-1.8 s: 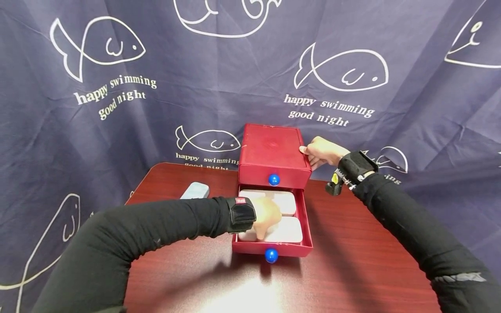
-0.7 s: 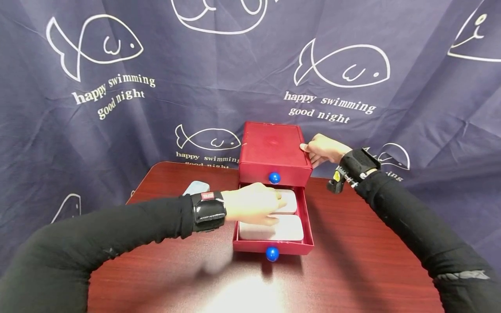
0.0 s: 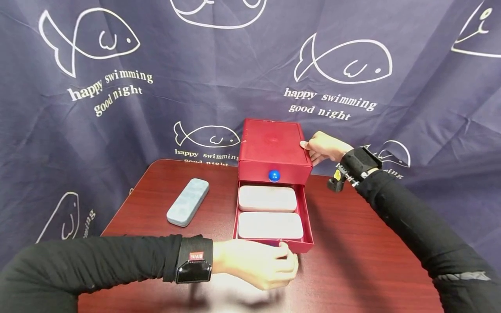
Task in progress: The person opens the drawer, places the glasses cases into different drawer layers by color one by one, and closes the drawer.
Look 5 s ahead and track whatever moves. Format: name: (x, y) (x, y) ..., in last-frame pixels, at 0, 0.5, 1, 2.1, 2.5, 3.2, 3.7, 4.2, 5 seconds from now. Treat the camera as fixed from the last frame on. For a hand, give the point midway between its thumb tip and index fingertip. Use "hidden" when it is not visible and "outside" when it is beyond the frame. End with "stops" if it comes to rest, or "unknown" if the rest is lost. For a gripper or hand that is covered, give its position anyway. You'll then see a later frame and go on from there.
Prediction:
red drawer with blue knob: (272, 222) (272, 222) (272, 222) (273, 210) (272, 204) (272, 199) (272, 195) stops
pale pink glasses case: (270, 225) (270, 225) (270, 225) (271, 212) (270, 203) (270, 193) (270, 188) hidden hidden
left hand: (281, 270) (269, 269) (272, 266) (276, 242) (274, 229) (274, 215) (274, 208) (273, 200) (273, 197)

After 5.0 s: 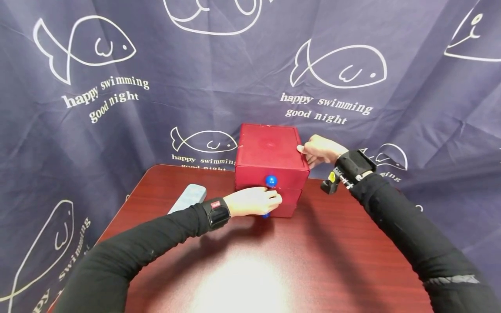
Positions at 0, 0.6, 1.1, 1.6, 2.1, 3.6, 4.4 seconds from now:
red drawer with blue knob: (270, 212) (270, 212) (270, 212) (270, 212) (268, 210) (266, 225) (266, 239)
left hand: (271, 201) (272, 204) (267, 224) (267, 219) (270, 217) (269, 250) (271, 281)

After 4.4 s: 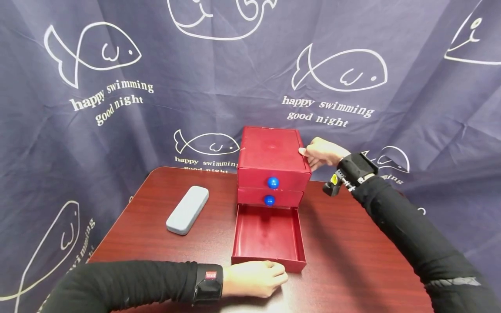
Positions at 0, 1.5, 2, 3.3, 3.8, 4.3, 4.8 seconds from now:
left hand: (273, 282) (272, 279) (250, 217) (186, 211) stops

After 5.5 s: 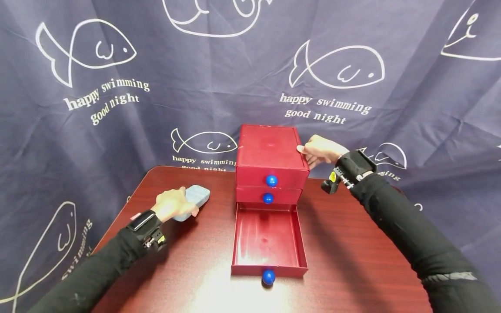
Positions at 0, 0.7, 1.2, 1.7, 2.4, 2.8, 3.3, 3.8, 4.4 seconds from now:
light blue glasses case: (189, 203) (206, 174) (233, 176) (262, 200) (263, 222) (264, 232) stops
left hand: (184, 206) (201, 179) (229, 182) (252, 207) unknown

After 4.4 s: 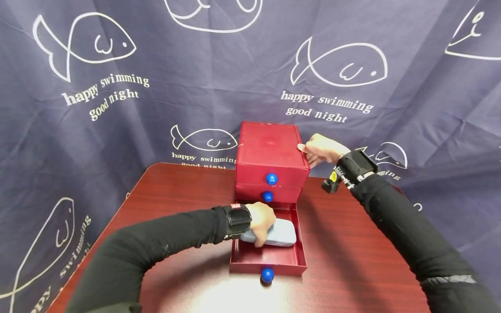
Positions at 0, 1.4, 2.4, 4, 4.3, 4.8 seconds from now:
left hand: (256, 241) (253, 242) (254, 244) (283, 254) (278, 290) (271, 291)

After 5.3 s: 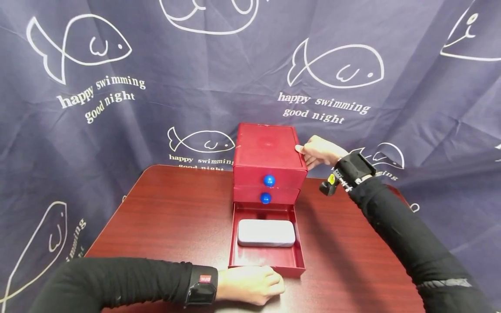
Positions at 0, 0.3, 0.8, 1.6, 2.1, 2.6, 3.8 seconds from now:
red drawer with blue knob: (266, 242) (266, 241) (267, 234) (265, 224) (265, 220) (264, 214) (264, 211)
light blue glasses case: (266, 232) (266, 232) (266, 224) (264, 212) (264, 208) hidden hidden
left hand: (272, 290) (274, 287) (277, 272) (272, 248) (271, 238) (270, 224) (269, 215)

